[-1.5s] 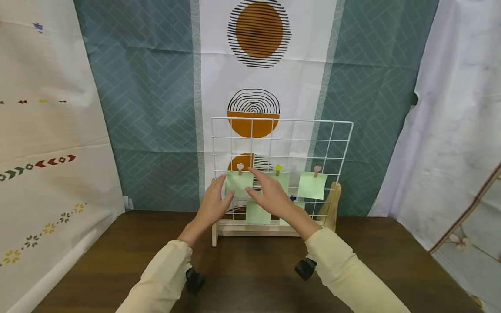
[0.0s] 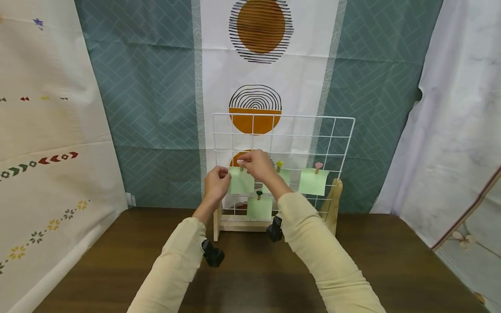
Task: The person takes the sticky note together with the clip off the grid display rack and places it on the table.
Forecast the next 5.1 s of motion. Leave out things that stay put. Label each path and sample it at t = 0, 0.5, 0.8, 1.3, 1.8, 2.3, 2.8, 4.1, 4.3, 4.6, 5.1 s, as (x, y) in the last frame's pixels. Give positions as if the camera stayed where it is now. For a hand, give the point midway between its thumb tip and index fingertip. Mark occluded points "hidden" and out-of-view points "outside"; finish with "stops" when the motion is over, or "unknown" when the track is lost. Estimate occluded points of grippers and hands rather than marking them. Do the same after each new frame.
light green sticky note: (241, 181) (242, 180) (242, 181) (235, 184) (230, 201) (221, 222) (208, 242) (198, 257) stops
white heart clip: (241, 164) (242, 164) (244, 161) (251, 164) (263, 184) (282, 204) (303, 222) (346, 249) stops
left hand: (226, 173) (226, 173) (226, 173) (220, 176) (215, 193) (206, 214) (193, 233) (185, 249) stops
right hand: (235, 161) (237, 161) (239, 159) (247, 161) (259, 183) (278, 201) (301, 221) (340, 246) (341, 247) (341, 247) (344, 244)

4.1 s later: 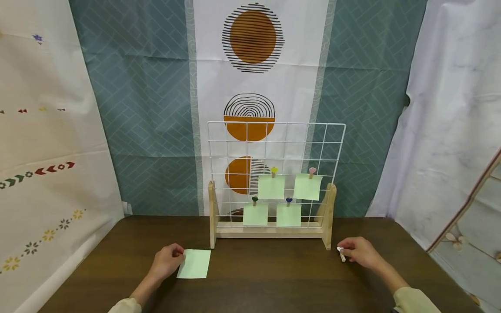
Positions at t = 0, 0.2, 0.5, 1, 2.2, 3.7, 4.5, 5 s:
left hand: (181, 257) (182, 256) (182, 257) (181, 255) (211, 218) (258, 194) (261, 191) (261, 191)
right hand: (336, 250) (337, 251) (337, 251) (340, 248) (313, 201) (275, 168) (269, 170) (271, 170)

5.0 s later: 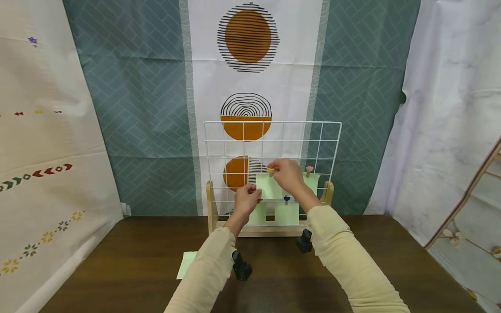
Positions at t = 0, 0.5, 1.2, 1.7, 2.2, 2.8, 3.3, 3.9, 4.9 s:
light green sticky note: (269, 186) (269, 186) (267, 195) (256, 208) (248, 225) (237, 242) (231, 248) (224, 255) (222, 260)
yellow heart clip: (271, 171) (271, 171) (275, 171) (280, 180) (288, 195) (298, 214) (318, 224) (341, 237) (346, 250)
left hand: (258, 190) (258, 190) (255, 200) (244, 214) (234, 231) (224, 246) (219, 252) (210, 255) (208, 261)
right hand: (268, 169) (269, 168) (271, 169) (275, 179) (284, 196) (296, 215) (316, 225) (339, 236) (344, 248)

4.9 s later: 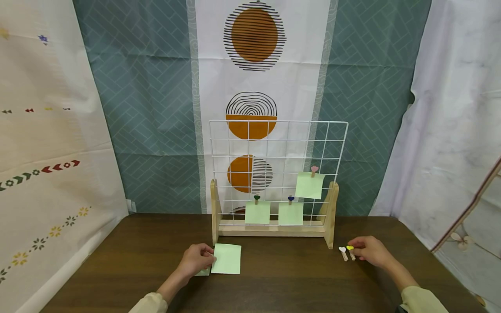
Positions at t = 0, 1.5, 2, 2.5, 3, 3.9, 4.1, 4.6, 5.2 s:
left hand: (211, 259) (206, 255) (211, 247) (229, 236) (259, 216) (289, 182) (295, 183) (299, 185) (298, 186)
right hand: (348, 249) (352, 247) (349, 236) (341, 208) (328, 180) (311, 166) stops

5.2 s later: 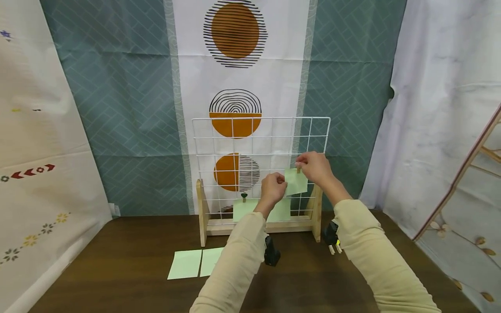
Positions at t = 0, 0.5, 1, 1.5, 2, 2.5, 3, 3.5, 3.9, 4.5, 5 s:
light green sticky note: (296, 181) (297, 182) (296, 182) (288, 190) (279, 192) (263, 197) (256, 221) (250, 248) (244, 253) stops
pink heart clip: (299, 166) (298, 166) (299, 164) (297, 163) (300, 166) (300, 176) (309, 193) (326, 215) (334, 227) (345, 241) (345, 244)
left hand: (284, 183) (283, 182) (282, 183) (274, 190) (265, 193) (249, 197) (242, 220) (235, 249) (227, 253) (230, 256) (231, 258)
right hand: (295, 163) (295, 162) (296, 160) (294, 160) (298, 164) (297, 174) (306, 191) (323, 213) (331, 224) (341, 238) (342, 242)

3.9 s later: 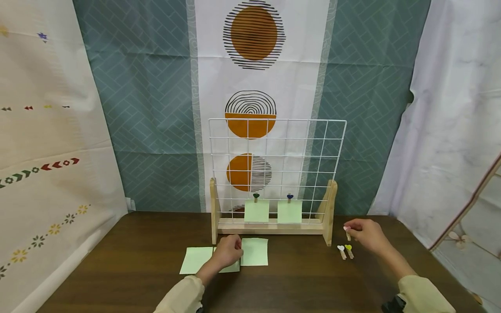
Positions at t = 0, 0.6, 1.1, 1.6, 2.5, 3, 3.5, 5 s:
pink heart clip: (347, 231) (357, 246) (357, 249) stops
left hand: (238, 252) (241, 255) (242, 257) (242, 256) (227, 239) (229, 221) (239, 206) (244, 205)
right hand: (343, 229) (354, 243) (355, 247) (356, 246) (347, 234) (306, 218) (266, 200) (251, 195)

